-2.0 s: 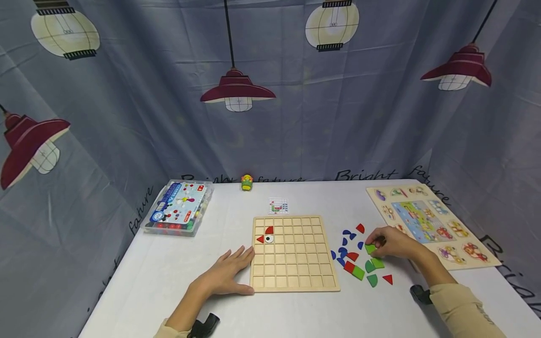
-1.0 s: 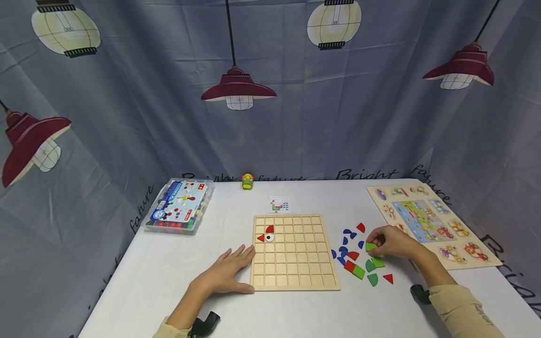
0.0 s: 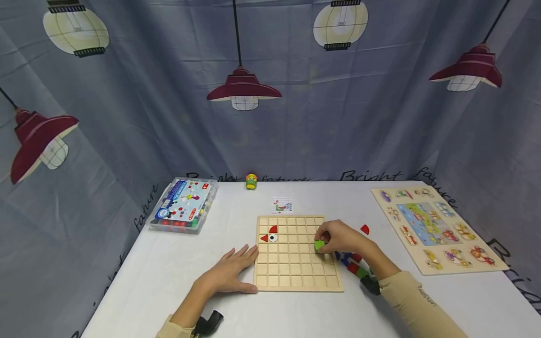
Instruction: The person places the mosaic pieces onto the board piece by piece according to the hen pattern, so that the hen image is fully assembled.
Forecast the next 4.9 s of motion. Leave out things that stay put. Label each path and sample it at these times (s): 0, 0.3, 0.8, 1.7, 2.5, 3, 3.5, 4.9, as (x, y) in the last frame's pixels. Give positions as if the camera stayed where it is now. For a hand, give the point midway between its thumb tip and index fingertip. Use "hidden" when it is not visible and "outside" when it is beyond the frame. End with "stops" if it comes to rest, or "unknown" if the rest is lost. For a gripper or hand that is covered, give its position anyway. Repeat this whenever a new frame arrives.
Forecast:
light green square tile: (320, 245) (301, 244) (281, 244) (273, 246) stops
right hand: (324, 248) (304, 248) (284, 247) (277, 251) (276, 251) (277, 251) (291, 254) (351, 256)

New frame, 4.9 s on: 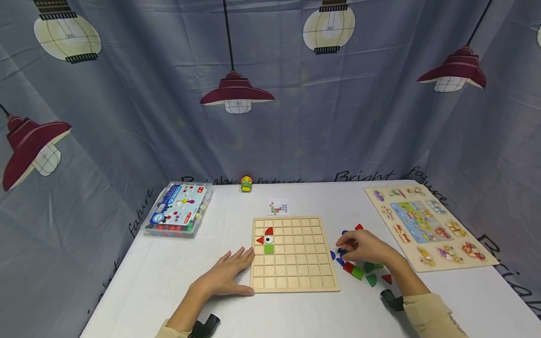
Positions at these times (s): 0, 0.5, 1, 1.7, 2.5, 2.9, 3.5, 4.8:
light green square tile: (377, 265) (377, 265) (377, 265) (378, 262) (374, 259) (361, 255) (336, 253) (273, 255)
right hand: (346, 255) (370, 262) (380, 266) (381, 268) (378, 263) (365, 260) (341, 256) (276, 260)

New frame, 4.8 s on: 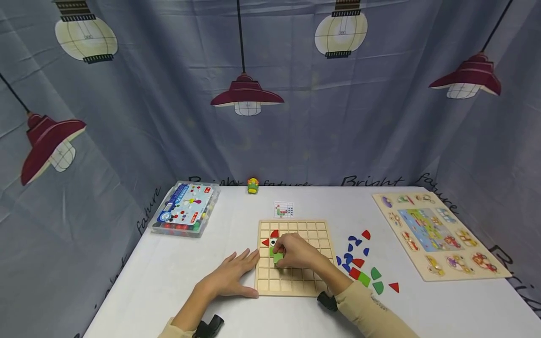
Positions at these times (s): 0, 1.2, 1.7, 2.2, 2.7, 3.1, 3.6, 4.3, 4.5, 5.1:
right hand: (281, 263) (278, 265) (277, 266) (277, 266) (285, 263) (300, 261) (333, 269) (372, 288) (379, 291) (385, 293)

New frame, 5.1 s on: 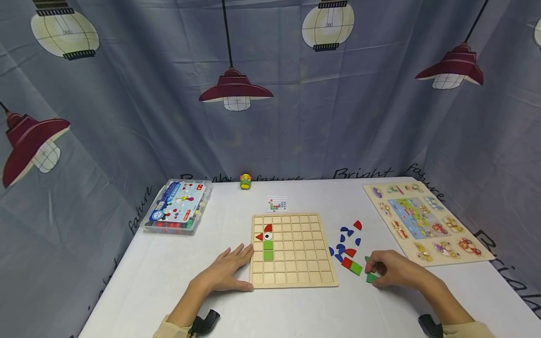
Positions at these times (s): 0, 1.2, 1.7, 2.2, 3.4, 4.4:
dark green quarter-circle tile: (371, 277) (370, 274) (368, 272) (359, 268) (290, 260) (269, 264)
right hand: (376, 282) (374, 281) (372, 278) (362, 274) (293, 266) (271, 270)

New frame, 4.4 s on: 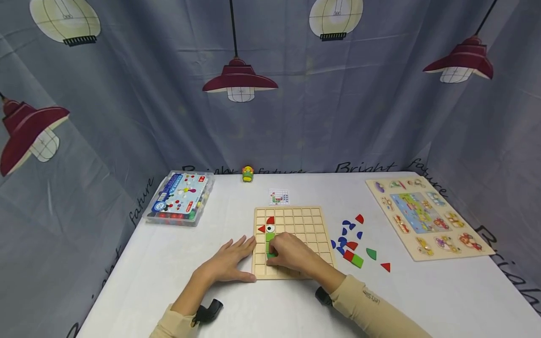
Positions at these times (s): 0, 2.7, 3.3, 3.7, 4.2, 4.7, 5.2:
right hand: (274, 263) (351, 261) (361, 263) (362, 264) (362, 264) (361, 264) (357, 261)

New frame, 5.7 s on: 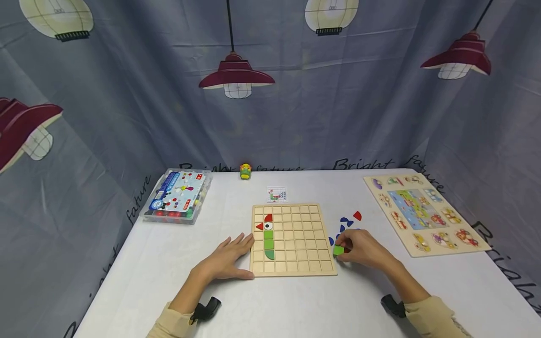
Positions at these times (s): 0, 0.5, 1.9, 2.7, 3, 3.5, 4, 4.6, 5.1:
light green square tile: (338, 250) (314, 247) (280, 254) stops
right hand: (343, 254) (320, 250) (283, 260) (292, 251) (306, 250) (326, 250) (358, 249) (375, 253) (375, 251)

